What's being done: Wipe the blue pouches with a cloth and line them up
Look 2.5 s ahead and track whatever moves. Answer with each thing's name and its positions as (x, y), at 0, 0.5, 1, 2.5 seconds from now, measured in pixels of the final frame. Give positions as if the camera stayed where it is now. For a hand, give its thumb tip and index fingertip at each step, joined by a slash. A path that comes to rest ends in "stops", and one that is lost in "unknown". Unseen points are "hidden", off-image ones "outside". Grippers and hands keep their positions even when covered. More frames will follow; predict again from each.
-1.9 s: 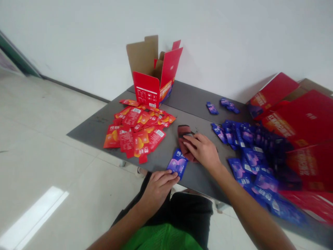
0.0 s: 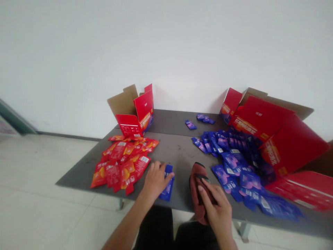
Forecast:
reddish-brown cloth: (199, 189) (202, 192) (201, 182) (178, 160)
blue pouch: (168, 183) (171, 174) (177, 182) (176, 184)
left hand: (172, 173)/(166, 164) (176, 173)/(177, 172) (174, 218)/(177, 199) (169, 210)/(178, 202)
right hand: (200, 189)/(200, 180) (204, 191)/(204, 181) (201, 183)/(201, 174) (177, 166)/(174, 161)

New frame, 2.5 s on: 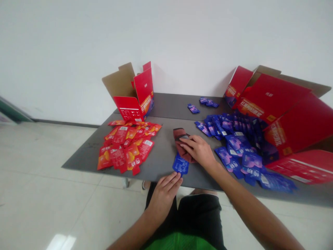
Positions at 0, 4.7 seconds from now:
reddish-brown cloth: (183, 143) (208, 163)
blue pouch: (181, 165) (203, 128)
blue pouch: (193, 108) (180, 142)
left hand: (175, 187)/(183, 180) (181, 154)/(186, 142)
right hand: (182, 149)/(179, 143) (211, 166)/(212, 158)

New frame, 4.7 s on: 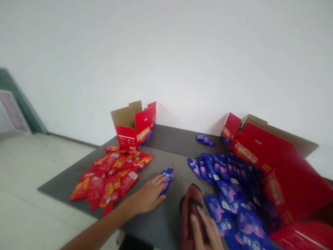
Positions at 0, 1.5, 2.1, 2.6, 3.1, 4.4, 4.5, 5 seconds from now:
reddish-brown cloth: (191, 215) (153, 196) (160, 185) (143, 213) (153, 197) (188, 227) stops
blue pouch: (166, 181) (148, 221) (151, 215) (161, 194) (149, 221) (156, 207) (156, 201) (157, 210)
left hand: (164, 196)/(172, 182) (140, 243)/(151, 235) (141, 242)/(151, 237) (141, 242)/(150, 238) (141, 242)/(151, 236) (163, 200)/(162, 189) (163, 195)/(162, 190) (145, 232)/(156, 224)
right hand: (193, 220)/(196, 208) (153, 200)/(152, 193) (155, 193)/(155, 186) (148, 202)/(147, 193) (151, 198)/(151, 192) (192, 228)/(193, 214) stops

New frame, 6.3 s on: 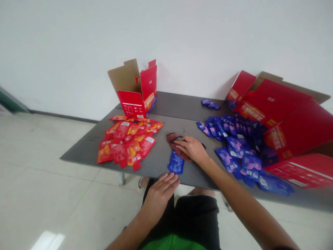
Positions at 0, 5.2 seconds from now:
reddish-brown cloth: (178, 145) (209, 161)
blue pouch: (176, 162) (204, 129)
left hand: (171, 188)/(181, 183) (186, 145)/(187, 140)
right hand: (177, 149)/(174, 144) (215, 162)/(211, 155)

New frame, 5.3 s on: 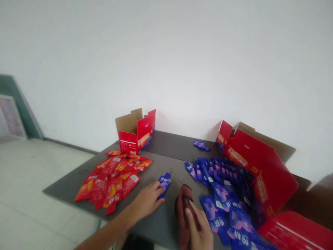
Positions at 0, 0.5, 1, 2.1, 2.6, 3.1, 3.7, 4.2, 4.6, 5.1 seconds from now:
reddish-brown cloth: (184, 210) (177, 216) (149, 198) (148, 191) (141, 208) (168, 180) (179, 207) (177, 206) (149, 205) (147, 204)
blue pouch: (164, 184) (152, 202) (147, 218) (146, 216) (155, 192) (151, 205) (151, 207) (156, 203) (159, 190) (159, 189)
left hand: (162, 200)/(165, 193) (151, 243)/(156, 221) (143, 243)/(153, 234) (142, 239)/(152, 233) (143, 239)/(151, 234) (153, 210)/(154, 208) (162, 196)/(160, 191) (149, 241)/(155, 221) (146, 241)/(153, 232) (144, 238)/(153, 233)
right hand: (187, 212)/(187, 202) (180, 210)/(180, 201) (148, 201)/(146, 193) (148, 195)/(147, 188) (143, 207)/(140, 200) (170, 181)/(170, 173) (182, 205)/(184, 196) (181, 203)/(182, 194) (148, 205)/(146, 198) (148, 205)/(146, 199)

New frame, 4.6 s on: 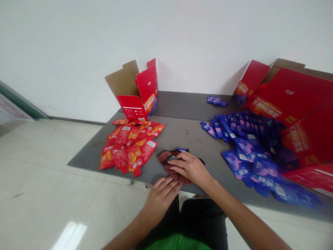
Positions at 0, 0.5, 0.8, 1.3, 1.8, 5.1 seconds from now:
reddish-brown cloth: (173, 165) (171, 165) (174, 154) (172, 164) (178, 150) hidden
blue pouch: (181, 151) (182, 152) (179, 173) (182, 152) (178, 169) (200, 136)
left hand: (178, 192)/(182, 185) (176, 190)/(182, 185) (176, 191)/(182, 185) (176, 190)/(182, 186) (175, 190)/(181, 185) (214, 104)/(213, 99)
right hand: (173, 166)/(169, 160) (172, 166)/(169, 161) (176, 156)/(173, 150) (174, 161)/(170, 155) (177, 154)/(175, 148) unknown

